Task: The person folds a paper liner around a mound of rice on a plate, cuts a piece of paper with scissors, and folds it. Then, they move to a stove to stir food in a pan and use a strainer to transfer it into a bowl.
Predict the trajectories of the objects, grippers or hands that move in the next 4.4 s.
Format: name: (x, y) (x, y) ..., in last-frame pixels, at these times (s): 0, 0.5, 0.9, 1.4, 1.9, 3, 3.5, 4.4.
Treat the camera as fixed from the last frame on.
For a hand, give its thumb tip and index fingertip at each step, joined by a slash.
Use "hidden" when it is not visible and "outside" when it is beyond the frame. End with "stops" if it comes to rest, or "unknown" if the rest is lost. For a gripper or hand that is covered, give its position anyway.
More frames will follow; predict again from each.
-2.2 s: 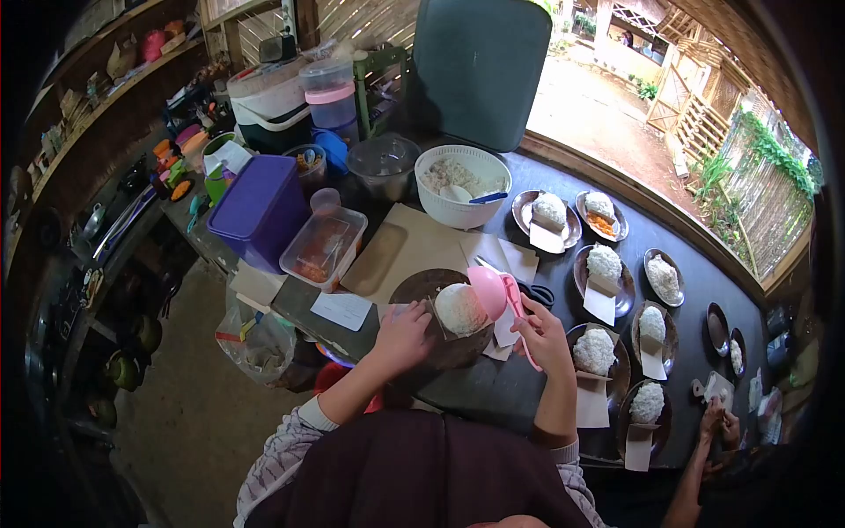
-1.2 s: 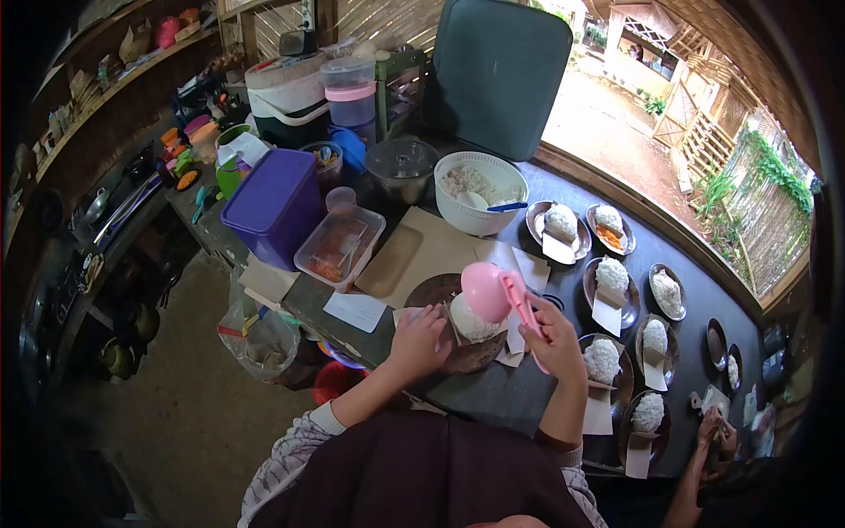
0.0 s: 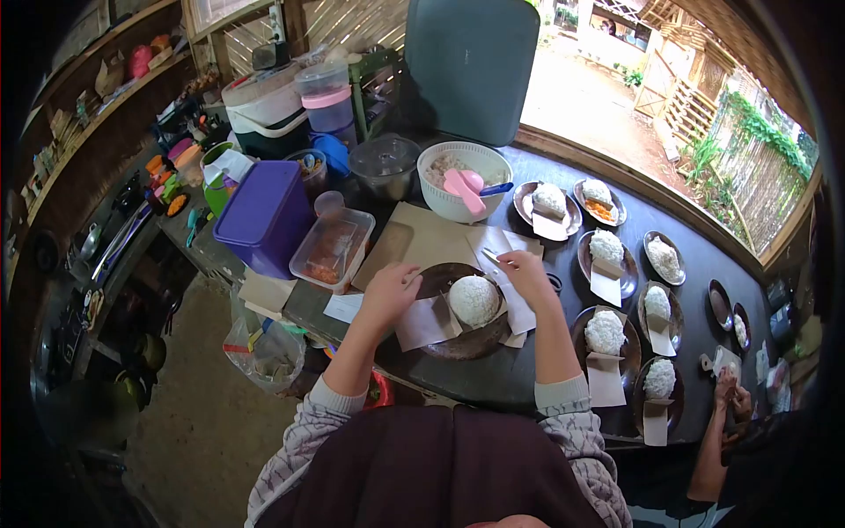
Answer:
left hand: (419, 277)/(414, 266) (413, 289)/(410, 269) (427, 292)/(432, 281) (434, 289)/(432, 287) (458, 288)/(455, 282) (455, 282)/(456, 275) (432, 268)/(429, 269) (437, 263)/(430, 266)
right hand: (506, 263)/(500, 258) (496, 267)/(491, 266) (483, 271)/(480, 267) (484, 275)/(483, 273) (477, 286)/(473, 278) (503, 289)/(500, 281) (495, 279)/(493, 275) (491, 158)/(493, 160)

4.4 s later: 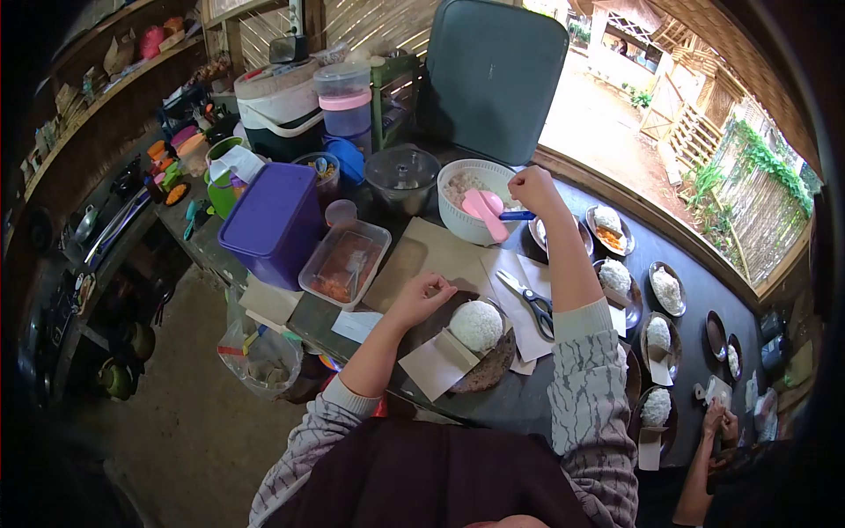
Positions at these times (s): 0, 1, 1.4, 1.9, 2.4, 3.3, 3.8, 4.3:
brown plate with rice mound: (461, 341) (461, 341) (462, 342) (478, 341) (540, 359) (585, 393) (578, 389) (572, 385)
folded brown paper liner: (449, 352) (449, 352) (449, 355) (463, 358) (521, 385) (562, 413) (556, 412) (550, 410)
left hand: (454, 287)/(447, 289) (449, 285)/(443, 289) (445, 284)/(444, 291) (452, 282)/(454, 289) (514, 285)/(513, 298) (556, 328)/(553, 329) (543, 333)/(541, 333) (531, 349)/(540, 334)
right hand: (516, 183)/(517, 185) (506, 342)/(518, 325) (502, 356)/(510, 337) (517, 355)/(527, 329) (592, 370)/(593, 342) (633, 413)/(633, 384) unknown

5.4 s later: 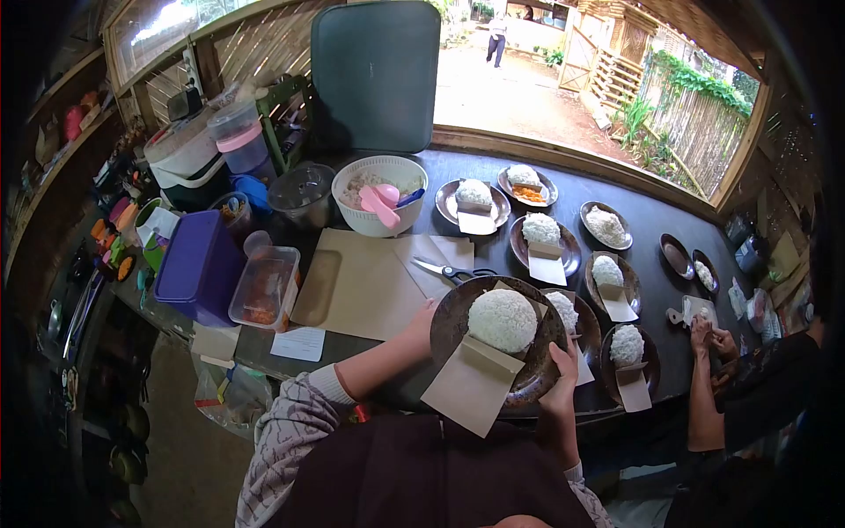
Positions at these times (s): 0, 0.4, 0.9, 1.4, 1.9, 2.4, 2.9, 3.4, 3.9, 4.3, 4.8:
brown plate with rice mound: (499, 341) (500, 341) (504, 341) (503, 341) (503, 341) (502, 341) (502, 341) (501, 336) (500, 336) (503, 334) (483, 333)
black-handled scissors: (452, 273) (452, 273) (452, 273) (430, 290) (438, 287) stops
long strip of brown paper: (428, 275) (426, 276) (421, 287) (408, 290) (403, 300) (404, 301) (411, 298) stops
left hand: (462, 312)/(473, 299) (457, 323)/(467, 303) (409, 310)/(414, 303) (368, 317)/(375, 312) (363, 337)/(368, 333) (362, 326)/(360, 326) (370, 318)/(371, 312) (420, 292)/(422, 299) (437, 293)/(435, 311) (437, 298)/(444, 299) (431, 301)/(450, 314)

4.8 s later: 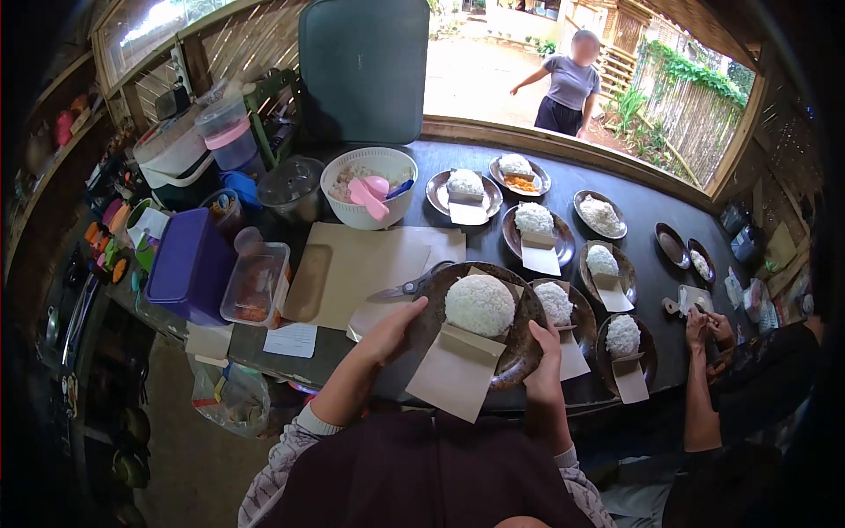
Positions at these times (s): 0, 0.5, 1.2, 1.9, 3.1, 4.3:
brown plate with rice mound: (475, 326) (451, 290) (446, 282) (465, 271) stops
folded brown paper liner: (461, 358) (449, 320) (446, 304) (463, 290) stops
black-handled scissors: (412, 288) hidden hidden (404, 297) (403, 300) (388, 280)
left hand: (421, 294)/(441, 307) (402, 276)/(418, 288) (405, 270)/(416, 283) (420, 275)/(426, 270) (396, 317)/(397, 291) (382, 297)/(382, 277)
right hand: (534, 319)/(526, 300) (500, 314)/(489, 309) (480, 307)/(473, 301) (498, 290)/(492, 286) (498, 281)/(488, 279) (494, 290)/(500, 283)

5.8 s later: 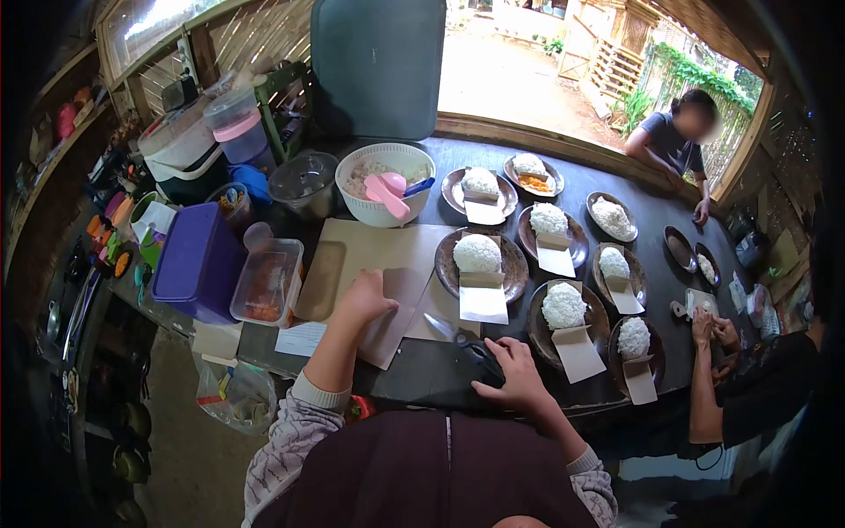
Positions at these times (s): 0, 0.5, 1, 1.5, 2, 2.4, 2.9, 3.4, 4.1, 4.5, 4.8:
long strip of brown paper: (395, 314) (397, 314) (493, 281) (510, 241) (483, 252) (478, 282) (477, 270) (481, 251) (478, 252) (479, 251) (491, 245)
left hand: (395, 302)/(379, 275) (382, 302)/(372, 282) (462, 286)/(469, 280) (461, 252)/(464, 257) (460, 267)/(460, 250) (452, 260)/(461, 259) (458, 265)/(461, 272) (465, 267)/(458, 286) (457, 262)/(468, 272) (453, 265)/(461, 273) (448, 261)/(450, 267)
right hand: (477, 384)/(489, 340) (477, 374)/(495, 337) (510, 311)/(517, 271) (497, 281)/(497, 243) (495, 264)/(496, 239) (498, 270)/(489, 259) (499, 266)/(491, 248) (497, 259)/(488, 257) (493, 261)/(487, 252) (493, 259)/(487, 251) (504, 255)/(500, 245)

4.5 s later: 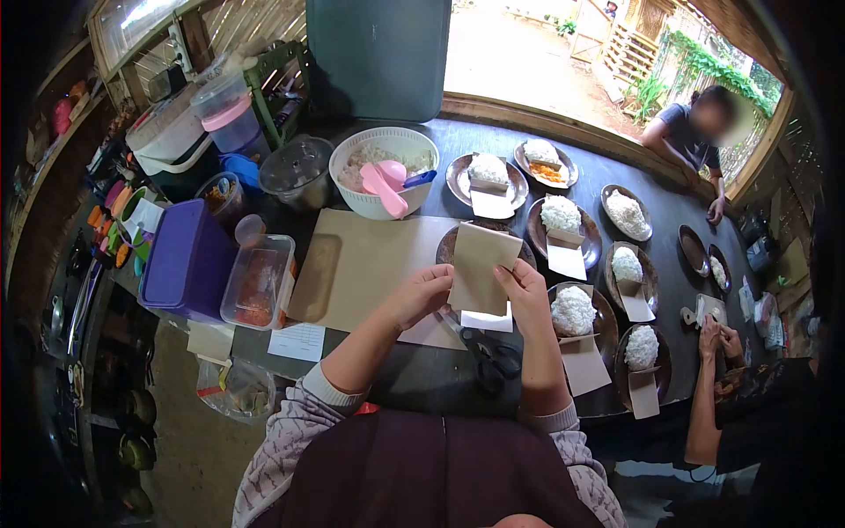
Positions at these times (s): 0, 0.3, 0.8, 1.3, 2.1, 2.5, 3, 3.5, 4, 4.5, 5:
long strip of brown paper: (483, 269) (497, 260) (500, 259) (495, 261) (489, 263) (492, 260) (490, 267) (490, 261) (505, 276) (513, 254) (460, 294)
left hand: (454, 271)/(463, 279) (449, 266)/(451, 271) (441, 258)/(443, 267) (439, 257)/(445, 267) (461, 278)/(464, 294) (467, 280)/(471, 292) (474, 289)/(477, 300) (468, 288)/(469, 298) (468, 279)/(466, 304) (455, 271)/(451, 298) (432, 249)/(468, 274)
right hand: (499, 265)/(492, 254) (512, 259)/(507, 247) (517, 256)/(512, 245) unknown

